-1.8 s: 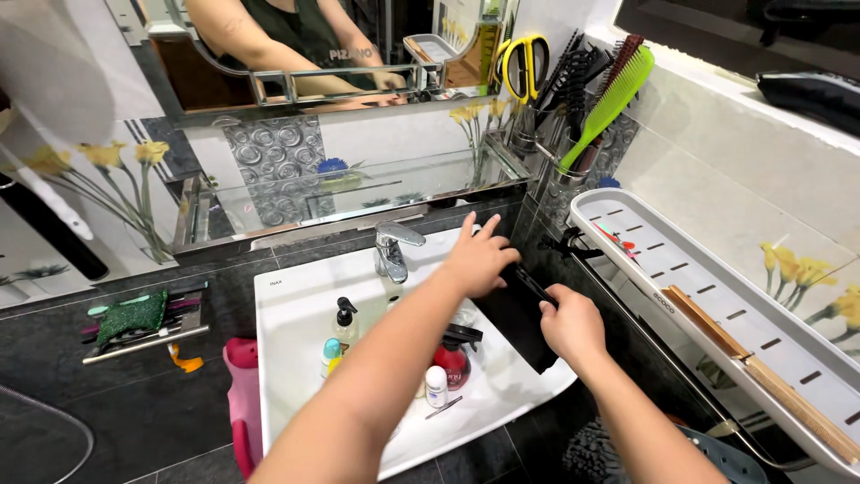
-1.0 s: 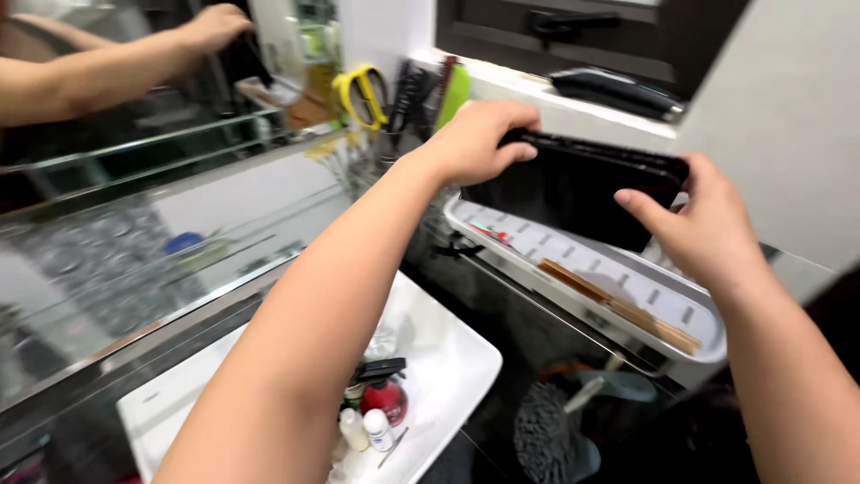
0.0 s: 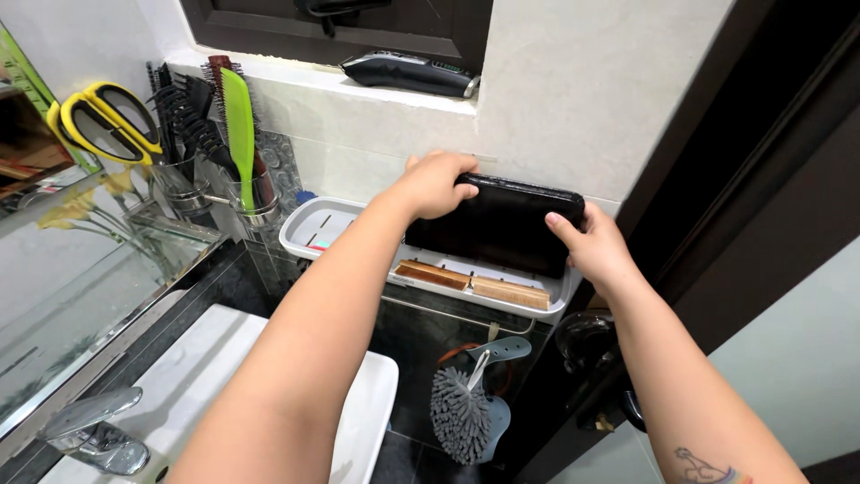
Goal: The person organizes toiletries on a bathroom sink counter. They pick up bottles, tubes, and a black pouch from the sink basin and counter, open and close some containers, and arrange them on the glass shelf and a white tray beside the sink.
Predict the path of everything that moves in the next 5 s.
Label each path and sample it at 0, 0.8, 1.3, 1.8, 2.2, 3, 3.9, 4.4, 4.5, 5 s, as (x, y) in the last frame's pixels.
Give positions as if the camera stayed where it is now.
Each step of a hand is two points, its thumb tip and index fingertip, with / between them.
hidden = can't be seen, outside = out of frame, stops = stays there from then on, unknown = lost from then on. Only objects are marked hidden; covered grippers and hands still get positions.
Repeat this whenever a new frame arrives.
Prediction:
black zip pouch: (497, 226) (502, 220) (489, 205) stops
thin metal tweezers: outside outside outside outside (315, 480) (305, 461) (476, 253) (496, 263) stops
left hand: (474, 193)/(473, 181) (461, 211)/(469, 170) (333, 261)/(334, 238) (278, 481)/(280, 478) outside (301, 482)/(298, 472) (453, 253)/(453, 253) (476, 257)/(478, 260) (474, 259)/(477, 261) (467, 258)/(473, 259)
right hand: (549, 216)/(554, 217) (532, 218)/(576, 207) (342, 266)/(352, 243) (310, 454)/(314, 456) (314, 452)/(300, 459) (314, 445)/(308, 451) (496, 257)/(495, 251) (518, 263)/(517, 268) (517, 264)/(516, 268) (511, 266)/(509, 266)

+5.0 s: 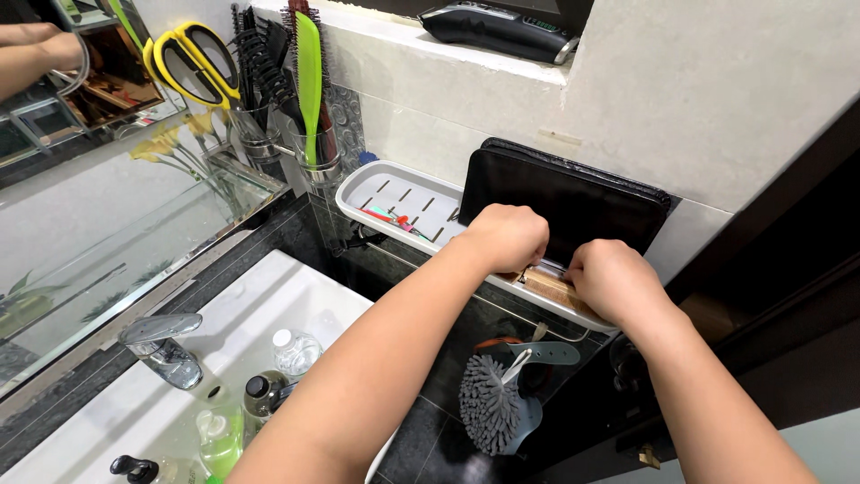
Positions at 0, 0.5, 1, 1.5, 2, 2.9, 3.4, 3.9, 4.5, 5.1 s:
white Nivea roll-on deodorant: (315, 420) (315, 420) (315, 420) (315, 420) (315, 420) (315, 420) (315, 420) (315, 420) (304, 406) (307, 404)
red spray bottle with black trigger: (309, 391) (309, 391) (309, 391) (309, 391) (323, 384) (338, 386) stops
left hand: (524, 257)/(531, 259) (530, 247)/(531, 241) (340, 276)/(337, 269) (238, 426)/(229, 407) (291, 382)/(291, 367) (308, 378)/(309, 372) (303, 378)/(305, 366) (271, 400)/(262, 378) (292, 426)/(267, 398) (293, 426)/(284, 401)
right hand: (575, 275)/(573, 275) (562, 237)/(573, 239) (344, 283)/(359, 280) (321, 372)/(327, 340) (319, 366)/(318, 352) (334, 366)/(333, 354) (331, 364)/(331, 355) (336, 380)/(348, 363) (311, 417)/(299, 388) (306, 414)/(298, 390)

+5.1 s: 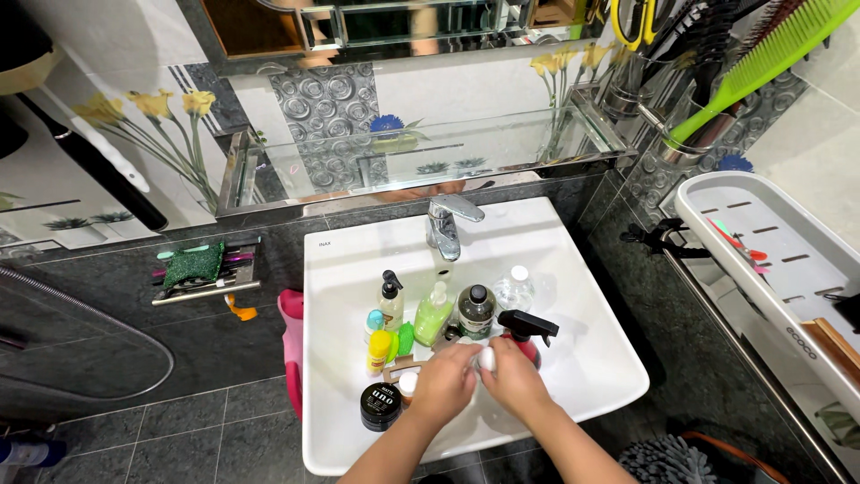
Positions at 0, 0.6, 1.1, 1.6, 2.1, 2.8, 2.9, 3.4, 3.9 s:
white Nivea roll-on deodorant: (485, 360) (506, 361) (505, 344) (734, 240) (855, 235) (856, 245) (857, 245) (834, 272) (834, 272)
left hand: (472, 371)/(479, 347) (504, 388)/(499, 348) (501, 379)/(497, 338) (719, 295)/(735, 225) (839, 286)/(820, 245) (845, 296)/(813, 250) (846, 298)/(820, 251) (737, 229)/(740, 221) (434, 325)/(437, 304)
right hand: (483, 370)/(489, 346) (504, 368)/(516, 339) (504, 352)/(512, 322) (733, 241)/(756, 203) outside outside outside (758, 216)/(754, 200) (470, 325)/(469, 302)

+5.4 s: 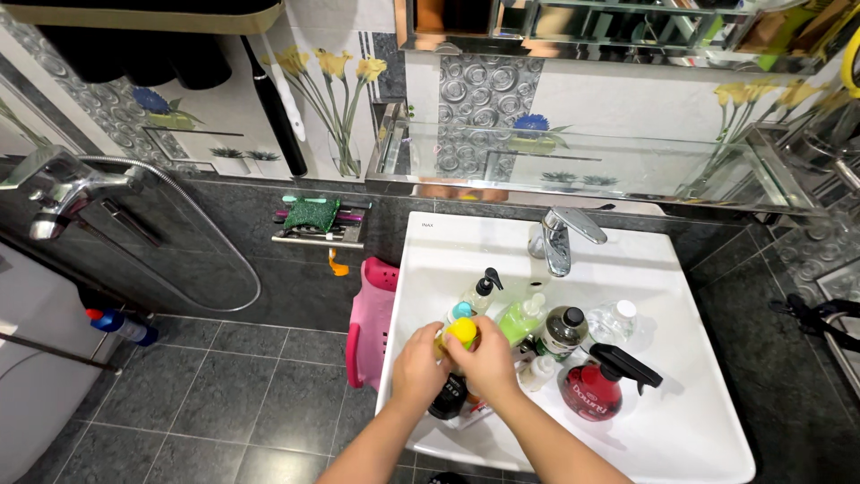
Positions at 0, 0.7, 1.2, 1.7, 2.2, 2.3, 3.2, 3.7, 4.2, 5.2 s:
yellow spray can: (457, 336) (828, 420) outside outside outside outside outside outside outside outside
left hand: (449, 354)/(440, 326) (713, 397)/(722, 352) outside outside outside outside outside outside outside (453, 428)/(436, 385)
right hand: (448, 339)/(466, 330) (749, 360)/(828, 316) outside outside outside outside outside outside outside (484, 423)/(486, 402)

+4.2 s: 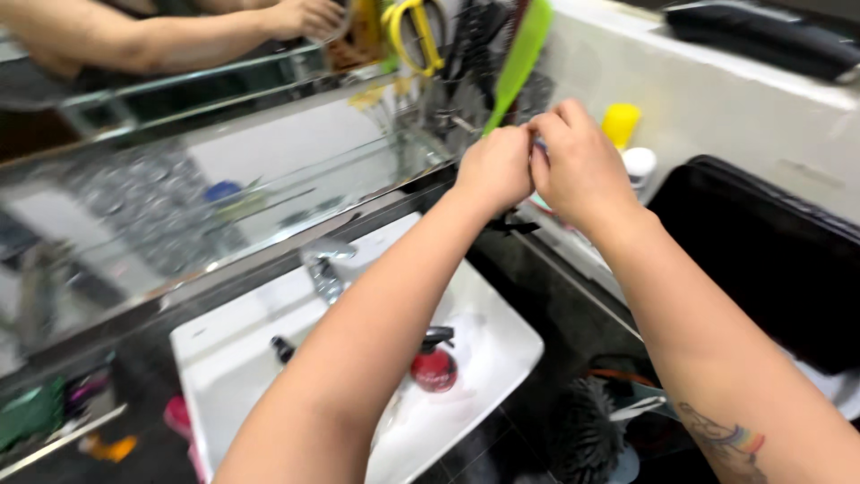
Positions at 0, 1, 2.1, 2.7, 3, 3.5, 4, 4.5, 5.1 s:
white Nivea roll-on deodorant: (637, 168) (637, 168) (637, 168) (637, 168) (637, 168) (637, 168) (637, 168) (637, 168) (607, 187)
yellow spray can: (617, 130) (617, 130) (617, 130) (617, 130) (617, 130) (617, 130) (617, 130) (617, 130) (591, 153)
round black Uno jar: hidden (316, 450) (301, 439) (374, 317) (467, 222) (550, 165) (547, 172) stops
left hand: (531, 158)/(535, 142) (330, 474)/(294, 451) (320, 454)/(284, 446) (396, 336)/(350, 293) (484, 247)/(448, 193) (559, 190)/(539, 159) (553, 193)/(532, 168) (552, 196)/(539, 141) (590, 177)/(589, 151)
right hand: (531, 150)/(531, 131) (356, 445)/(349, 425) (338, 439)/(344, 428) (409, 318)/(401, 310) (489, 259)/(483, 241) (562, 222)/(575, 199) (612, 200)/(611, 197) (622, 178)/(636, 164) (602, 197)/(624, 173)

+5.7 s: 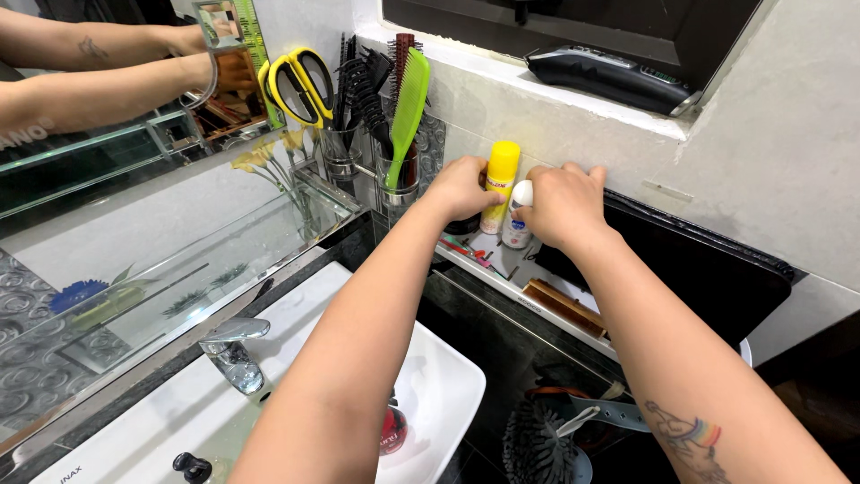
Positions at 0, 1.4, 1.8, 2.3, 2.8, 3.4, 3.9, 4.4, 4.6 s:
red spray bottle with black trigger: (392, 429) (392, 429) (392, 429) (369, 418) (371, 412) (392, 347) (388, 339) (366, 298) (363, 288)
left hand: (500, 202)/(492, 182) (367, 416)/(355, 390) (360, 423)/(347, 391) (353, 399)/(353, 392) (364, 397)/(356, 392) (386, 333)/(377, 335) (379, 295)/(360, 306) (340, 295)/(345, 271) (344, 280)/(339, 249)
right hand: (517, 218)/(532, 200) (401, 370)/(394, 350) (411, 392)/(414, 359) (387, 399)/(392, 390) (393, 386)/(392, 383) (376, 370)/(395, 333) (384, 321)/(389, 310) (353, 288)/(358, 275) (352, 273)/(355, 264)

